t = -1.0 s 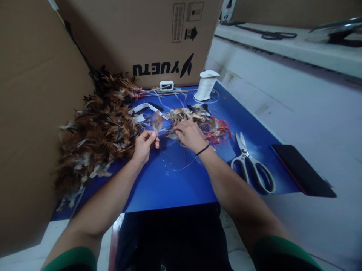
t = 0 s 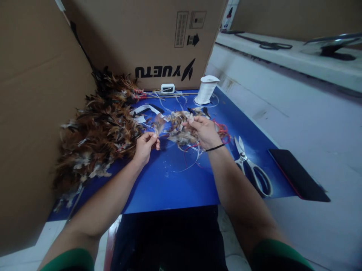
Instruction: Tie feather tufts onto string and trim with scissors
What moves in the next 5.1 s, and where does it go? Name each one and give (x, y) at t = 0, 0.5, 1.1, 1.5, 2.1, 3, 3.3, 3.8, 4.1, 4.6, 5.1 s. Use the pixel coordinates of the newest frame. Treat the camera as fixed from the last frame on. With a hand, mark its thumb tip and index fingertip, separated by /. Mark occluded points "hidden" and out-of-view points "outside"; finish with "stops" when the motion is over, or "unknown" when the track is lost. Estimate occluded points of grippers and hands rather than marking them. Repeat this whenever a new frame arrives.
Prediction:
small brown and white feather tuft: (159, 126) (165, 131) (168, 140) (168, 140) (169, 141) (164, 130) (161, 129) (162, 129) (162, 129) (172, 137) (172, 138)
left hand: (159, 135)/(157, 139) (161, 137)/(160, 142) (164, 144)/(164, 146) (163, 145)/(165, 148) (163, 146)/(164, 149) (160, 136)/(159, 139) (159, 134)/(156, 138) (159, 135)/(157, 138) (159, 134)/(157, 139) (168, 141)/(164, 143) (168, 141)/(165, 144)
right hand: (187, 119)/(188, 123) (182, 127)/(181, 127) (176, 142)/(174, 145) (175, 143)/(174, 146) (177, 146)/(175, 148) (190, 132)/(187, 133) (179, 146)/(182, 146) (182, 136)/(185, 137) (183, 136)/(183, 131) (174, 141)/(175, 138) (177, 138)/(177, 137)

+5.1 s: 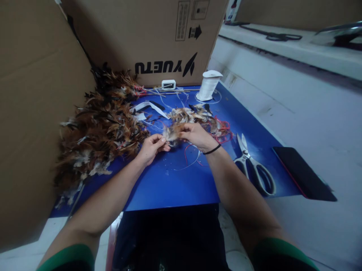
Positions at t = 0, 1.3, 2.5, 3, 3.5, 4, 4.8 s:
right hand: (177, 136)/(177, 134) (174, 133)/(177, 132) (172, 134)/(169, 137) (175, 135)/(170, 137) (174, 137)/(168, 140) (174, 138)/(168, 141) (188, 118)/(185, 115)

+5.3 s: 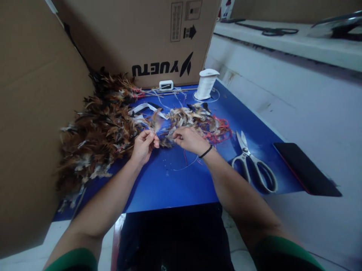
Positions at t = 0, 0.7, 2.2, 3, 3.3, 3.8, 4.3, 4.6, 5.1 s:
small brown and white feather tuft: (156, 124) (156, 125) (170, 133) (172, 137) stops
left hand: (157, 133)/(153, 136) (157, 134)/(154, 136) (165, 140)/(164, 143) (165, 143)/(166, 143) (164, 142)/(167, 143) (163, 142)/(166, 143) (166, 145)/(169, 146) stops
right hand: (178, 140)/(174, 141) (176, 138)/(176, 140) (182, 124)/(181, 120) (181, 128)/(181, 127) (179, 132)/(179, 133) (181, 133)/(179, 133) (178, 135)/(177, 134) (176, 136)/(174, 137) (176, 136)/(174, 138)

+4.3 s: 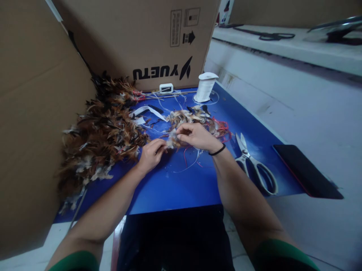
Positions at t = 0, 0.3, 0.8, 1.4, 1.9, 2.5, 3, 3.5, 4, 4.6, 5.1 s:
small brown and white feather tuft: (173, 140) (172, 141) (171, 141) (168, 135) (165, 134) (166, 138) (160, 130) (159, 129) (158, 127) (156, 128) (159, 129)
left hand: (166, 147)/(169, 148) (166, 147)/(168, 149) (167, 146)/(167, 149) (163, 141)/(162, 144) (160, 139)/(160, 141) (162, 143)/(163, 143) (156, 136)/(155, 138) (157, 137)/(155, 139) (156, 137)/(154, 138) (157, 138)/(155, 139) (159, 140)/(158, 138)
right hand: (178, 137)/(177, 137) (176, 138)/(174, 139) (176, 138)/(174, 141) (177, 125)/(173, 124) (164, 141)/(167, 144) (168, 143)/(171, 145) (174, 135)/(170, 135) (170, 138)/(166, 132) (168, 135)/(168, 138) (177, 128)/(169, 128) (179, 128)/(175, 129)

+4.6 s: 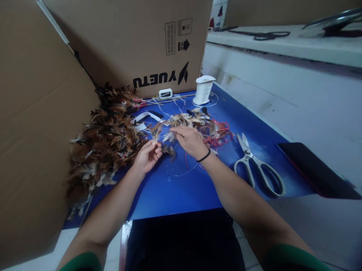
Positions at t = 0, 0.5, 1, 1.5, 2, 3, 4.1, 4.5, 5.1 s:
small brown and white feather tuft: (156, 133) (159, 134) (163, 136) (164, 139) (165, 140) (165, 140) (166, 141) (157, 136) (150, 129)
left hand: (157, 143)/(156, 144) (160, 145)/(159, 143) (161, 145)/(159, 145) (160, 144)/(158, 145) (162, 145)/(160, 148) (163, 145)/(163, 147) (163, 145)/(163, 148) (159, 146)/(158, 147) (152, 141)/(148, 143)
right hand: (176, 132)/(168, 132) (178, 132)/(175, 133) (175, 136)/(173, 138) (169, 141)/(165, 142) (170, 140)/(167, 144) (169, 143)/(174, 150) (168, 142)/(173, 144) (169, 141)/(170, 140) (173, 147)/(173, 148)

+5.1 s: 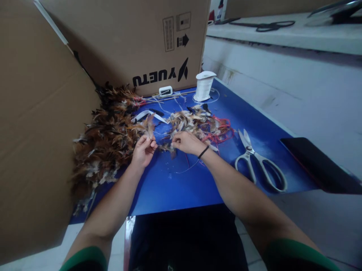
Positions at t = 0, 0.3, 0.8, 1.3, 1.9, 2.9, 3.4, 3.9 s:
small brown and white feather tuft: (149, 127) (151, 129) (155, 133) (168, 142) (174, 143) (173, 146) stops
left hand: (152, 139)/(148, 141) (152, 138)/(149, 141) (157, 141)/(154, 143) (164, 146)/(163, 150) (168, 148)/(166, 153) stops
right hand: (174, 144)/(174, 146) (176, 149)/(176, 149) (176, 136)/(175, 133) (178, 133)/(175, 133) (181, 142)/(175, 144) (175, 146)/(174, 148) stops

